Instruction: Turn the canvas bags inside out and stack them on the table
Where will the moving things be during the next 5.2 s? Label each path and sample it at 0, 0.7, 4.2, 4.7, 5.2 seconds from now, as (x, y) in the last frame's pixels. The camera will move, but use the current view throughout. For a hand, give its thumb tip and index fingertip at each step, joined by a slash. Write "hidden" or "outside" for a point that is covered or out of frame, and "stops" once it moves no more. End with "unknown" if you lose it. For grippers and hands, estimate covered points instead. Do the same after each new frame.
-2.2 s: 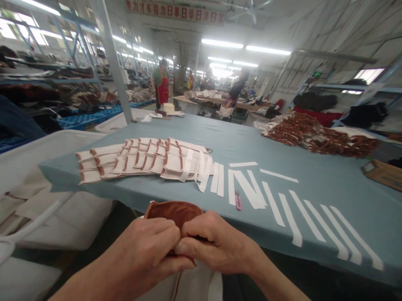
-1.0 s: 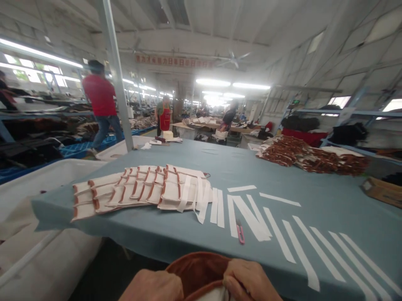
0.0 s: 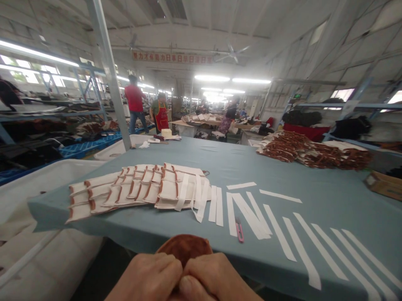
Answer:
cream canvas bag with brown lining: (185, 253) outside (84, 202) stops
cream canvas bag with brown lining: hidden hidden (107, 206) (131, 233) (180, 288)
right hand: (175, 284)/(188, 300) (197, 264)/(210, 284) (108, 213)/(113, 200) unknown

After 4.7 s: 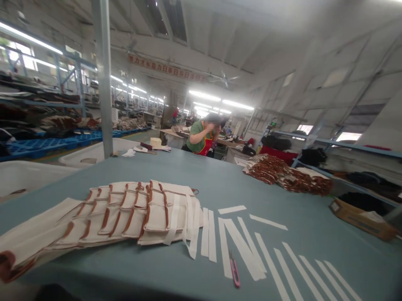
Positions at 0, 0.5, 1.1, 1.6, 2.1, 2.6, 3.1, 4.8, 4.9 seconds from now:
cream canvas bag with brown lining: (99, 299) outside outside outside outside outside outside outside outside

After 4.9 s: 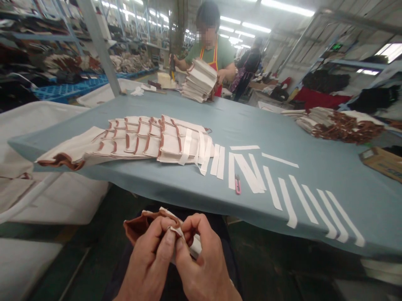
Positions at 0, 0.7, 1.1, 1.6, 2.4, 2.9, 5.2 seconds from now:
cream canvas bag with brown lining: (162, 230) (174, 256) (166, 253) (164, 259) (161, 236) (154, 231) (157, 210)
left hand: (175, 229)/(181, 242) (168, 229)/(164, 260) (167, 234)/(162, 264) (161, 233)/(146, 259) (167, 220)/(169, 239) (160, 220)/(165, 239) unknown
right hand: (178, 235)/(180, 239) (178, 233)/(175, 240) (175, 230)/(172, 241) (171, 227)/(174, 240) (169, 222)/(173, 231) (164, 247)/(173, 263) unknown

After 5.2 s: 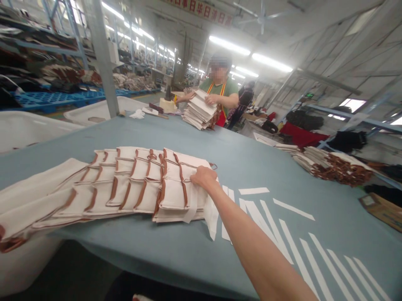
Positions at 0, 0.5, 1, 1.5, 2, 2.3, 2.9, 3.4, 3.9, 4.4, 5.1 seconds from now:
cream canvas bag with brown lining: (143, 298) (143, 298) (143, 298) outside outside outside outside outside outside outside outside

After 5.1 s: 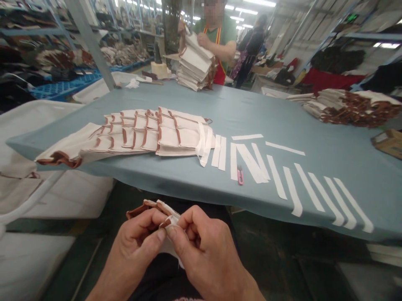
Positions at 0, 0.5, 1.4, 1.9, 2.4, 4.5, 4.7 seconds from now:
cream canvas bag with brown lining: (158, 224) (163, 223) (169, 259) (167, 252) (176, 247) (160, 249) (156, 254)
white cloth strip: (173, 238) (179, 240) (183, 280) (170, 265) (171, 269) (122, 268) hidden
left hand: (168, 227)/(166, 239) (170, 227)/(171, 239) (168, 237)/(167, 251) (156, 228)/(160, 241) (153, 239)/(167, 250) (127, 229)/(112, 252) unknown
right hand: (171, 226)/(179, 239) (176, 222)/(186, 236) (166, 245)/(175, 242) (170, 238)/(182, 241) (174, 245)/(176, 242) (187, 236)/(193, 238) (180, 245)/(189, 252)

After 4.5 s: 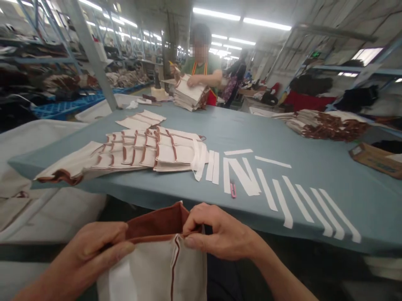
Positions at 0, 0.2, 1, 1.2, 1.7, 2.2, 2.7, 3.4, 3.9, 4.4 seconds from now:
cream canvas bag with brown lining: (157, 259) (155, 258) (170, 271) (169, 274) (160, 277) (161, 276) (158, 283) (168, 274) (176, 275) (171, 283)
right hand: (182, 245)/(187, 247) (175, 250)/(182, 256) (175, 255)/(184, 251) (178, 250)/(183, 254) (176, 252)/(176, 254) (173, 244)/(169, 259) (176, 254)/(170, 266) (176, 246)/(176, 249) (183, 249)/(185, 249) (186, 250)/(183, 255)

